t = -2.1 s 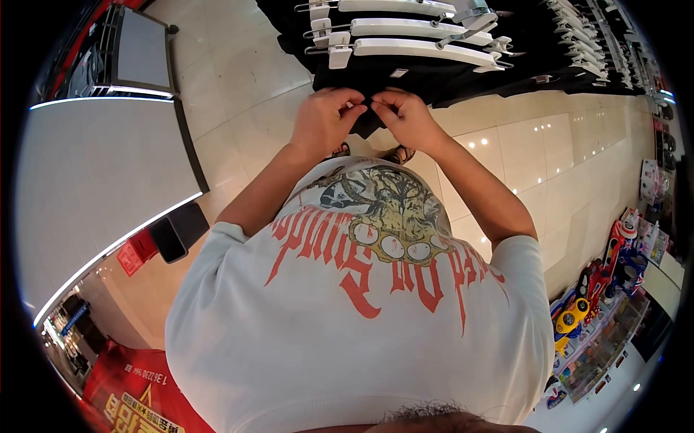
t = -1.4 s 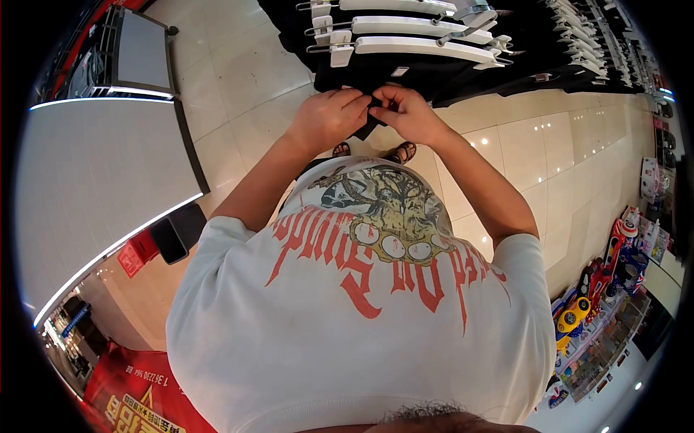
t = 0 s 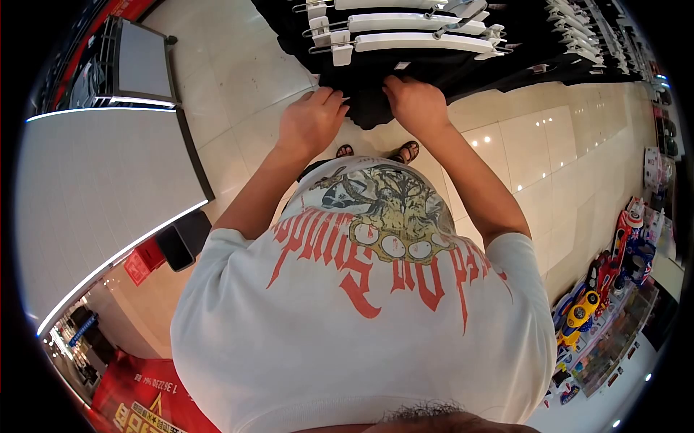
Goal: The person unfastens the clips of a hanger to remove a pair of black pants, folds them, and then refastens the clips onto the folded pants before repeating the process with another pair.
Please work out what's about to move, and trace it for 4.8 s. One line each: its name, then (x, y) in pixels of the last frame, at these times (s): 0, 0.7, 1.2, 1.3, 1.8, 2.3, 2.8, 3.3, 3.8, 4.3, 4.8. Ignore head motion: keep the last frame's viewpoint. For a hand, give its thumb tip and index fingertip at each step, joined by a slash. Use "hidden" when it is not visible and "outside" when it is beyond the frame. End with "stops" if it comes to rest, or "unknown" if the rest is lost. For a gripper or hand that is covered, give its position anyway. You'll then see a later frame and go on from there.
black pants with yellow tag: (371, 87) (390, 82) (393, 88) (394, 87) (377, 80) (375, 83) (378, 78) (383, 76) stops
left hand: (343, 109)/(341, 96) (338, 108)/(329, 83) (328, 95)/(334, 89) (336, 101)/(337, 88) (353, 93)/(344, 86) (358, 101)/(353, 94) (354, 97)/(349, 96) (353, 82)/(360, 83) (357, 87)/(365, 90) (361, 111)/(364, 100) (360, 114)/(364, 103)
right hand: (388, 90)/(390, 84) (437, 75)/(448, 66) (451, 75)/(451, 78) (447, 75)/(447, 76) (374, 94)/(405, 70) (379, 94)/(413, 76) (367, 99)/(373, 94) (338, 127)/(358, 104) (345, 122)/(361, 98) (354, 126)/(372, 98) (360, 124)/(370, 102)

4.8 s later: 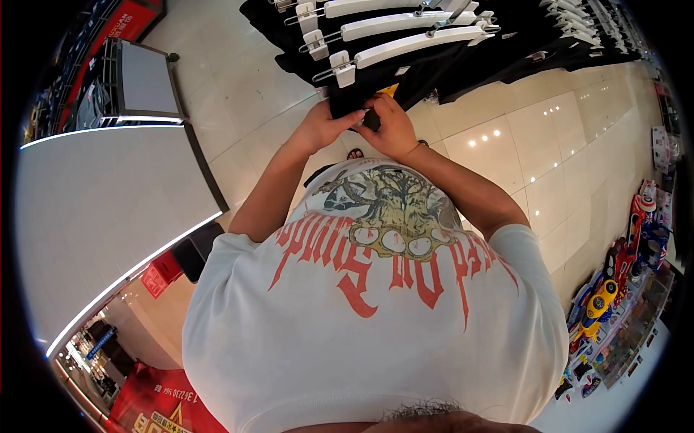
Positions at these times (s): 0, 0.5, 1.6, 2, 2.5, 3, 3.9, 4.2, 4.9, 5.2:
black pants with yellow tag: (382, 80) (381, 88) (372, 91) (353, 99) stops
left hand: (358, 116)/(361, 105) (350, 140)/(351, 114) (348, 127)/(333, 106) (315, 223)/(308, 228) (359, 252)/(356, 252) (360, 271)/(358, 272) (387, 305)/(383, 305) (384, 304)/(382, 304) (383, 308)/(381, 309) (376, 306)/(375, 309)
right hand: (359, 127)/(366, 104) (355, 137)/(364, 120) (419, 152)/(429, 144) (401, 95)/(413, 74) (384, 77)/(391, 71) (467, 213)/(478, 216) (460, 258)/(462, 253) (470, 255)/(476, 251) (462, 261)/(466, 256) (457, 264)/(462, 257)

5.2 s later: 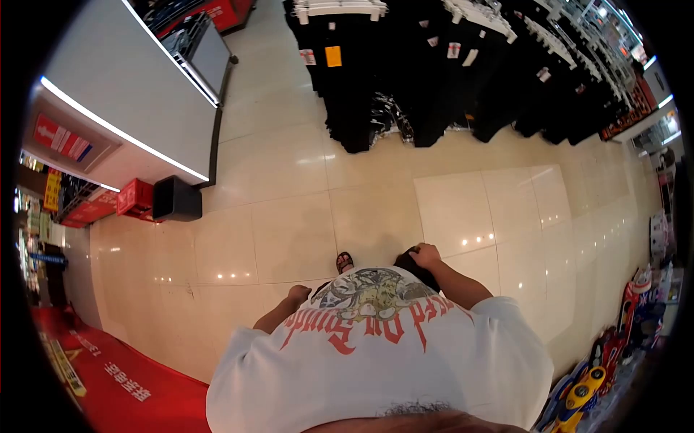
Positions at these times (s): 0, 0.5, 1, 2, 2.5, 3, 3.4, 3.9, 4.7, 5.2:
white clip hanger with black pants: (479, 18) (479, 18) (479, 18) (479, 18) (486, 39) (497, 33) (498, 26) stops
left hand: (309, 291)/(307, 296) (334, 278)/(329, 277) (389, 245)/(382, 249) (455, 64)/(438, 57) (468, 30)/(455, 21) (473, 26)/(465, 21) (465, 23)/(457, 18) (455, 16)/(449, 11) stops
right hand: (408, 254)/(415, 252) (434, 239)/(435, 239) (495, 244)/(497, 252) (516, 73)/(516, 71) (515, 53)/(514, 51) (520, 41)/(522, 38) (490, 29)/(490, 16) (473, 17)/(471, 11) (459, 4)/(460, 1) (459, 8)/(456, 2)

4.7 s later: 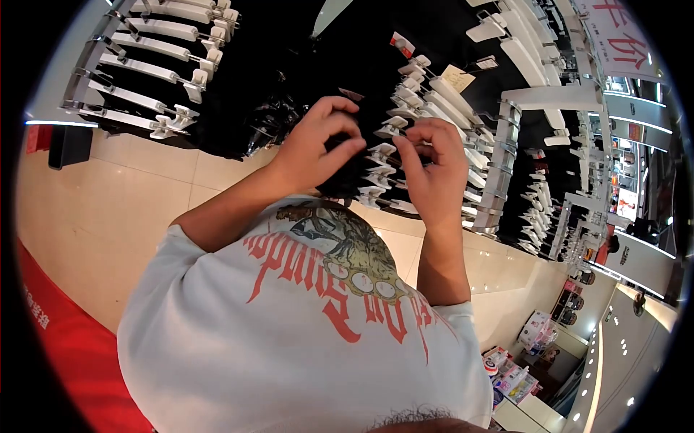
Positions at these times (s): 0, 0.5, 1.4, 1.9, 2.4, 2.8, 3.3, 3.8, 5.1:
left hand: (359, 149)/(358, 132) (371, 143)/(370, 132) (383, 122)/(383, 107) (374, 106)/(374, 88) (388, 99)/(388, 65) (357, 105)/(355, 68) (433, 147)/(453, 125) (454, 148)/(460, 128) (435, 161)/(446, 147)
right hand: (396, 141)/(408, 133) (388, 147)/(401, 124) (401, 136)/(417, 116) (386, 132)/(414, 105) (388, 130)/(415, 108) (380, 234)/(417, 209) (503, 213)/(517, 201) (510, 175)/(514, 163) (489, 151)/(494, 137)

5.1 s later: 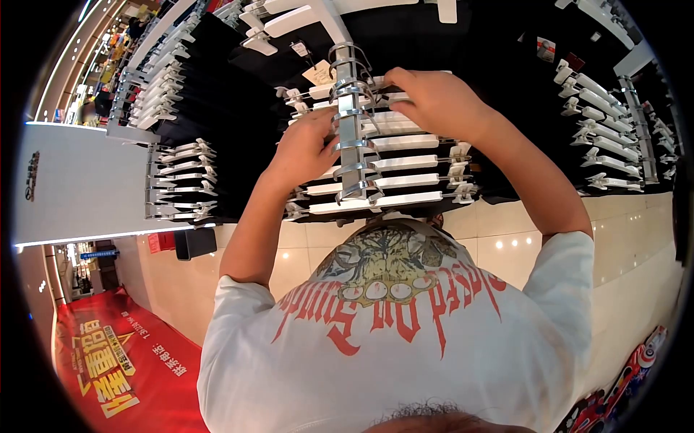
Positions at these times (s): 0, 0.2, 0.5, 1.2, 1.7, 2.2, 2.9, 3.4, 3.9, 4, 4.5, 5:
white clip hanger with black pants: (384, 127) (384, 129) (387, 128) (391, 132) (388, 132) (389, 125) hidden hidden hidden hidden hidden (433, 109)
left hand: (342, 152)/(346, 132) (344, 149)/(349, 132) (344, 139)/(344, 120) (344, 141)/(338, 135) (344, 139)/(333, 139) (342, 135)/(344, 116) (441, 132)/(456, 95) (432, 140)/(428, 104) (429, 139)/(429, 90) (430, 140)/(429, 91) (435, 137)/(437, 113) (430, 126)/(431, 113)
right hand: (398, 98)/(391, 82) (402, 99)/(401, 93) (397, 98)/(390, 93) (389, 112)/(394, 108) (394, 118)/(407, 125) (473, 107)/(468, 97) (455, 106)/(451, 98) (442, 88)/(439, 84) (454, 111)/(448, 94) (456, 112)/(450, 91) (459, 100)/(462, 99) (456, 124)/(461, 115)

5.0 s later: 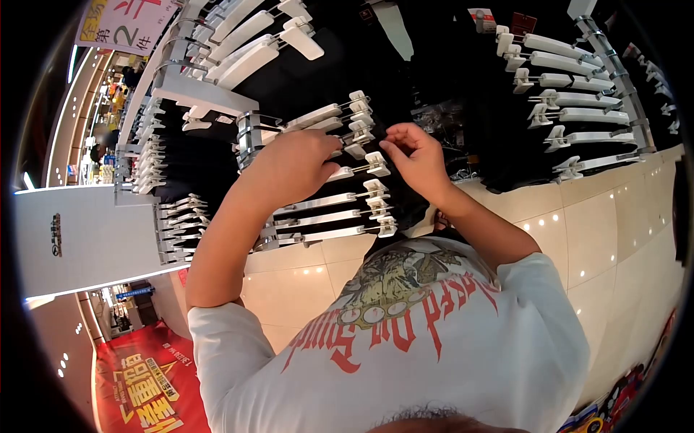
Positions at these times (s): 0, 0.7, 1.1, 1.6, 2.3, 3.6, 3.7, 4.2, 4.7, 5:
white clip hanger with black pants: (314, 204) (314, 204) (314, 204) (314, 204) (314, 204) (314, 204) (314, 204) (306, 201) (305, 209) (299, 211)
white clip hanger with black pants: (336, 174) (336, 174) (336, 174) (336, 174) (336, 174) (313, 182) (308, 188) stops
white clip hanger with black pants: (336, 145) (333, 142) (333, 144) (328, 169) (328, 170) (308, 175) stops
left hand: (333, 164)/(334, 149) (334, 173)/(340, 148) (336, 167)/(339, 147) (336, 147)/(325, 144) (334, 157)/(317, 153) (364, 230)/(362, 212) (363, 228)/(358, 206) (363, 245)/(363, 237) (371, 221)/(372, 186) (373, 219)/(377, 186)
right hand: (383, 144)/(388, 132) (381, 156)/(379, 140) (378, 160)/(366, 141) (365, 164)/(353, 149) (377, 174)/(364, 162) (396, 178)/(397, 163) (397, 195)/(398, 184) (387, 202)/(389, 188) (388, 209)/(389, 196) (386, 211)/(390, 199)

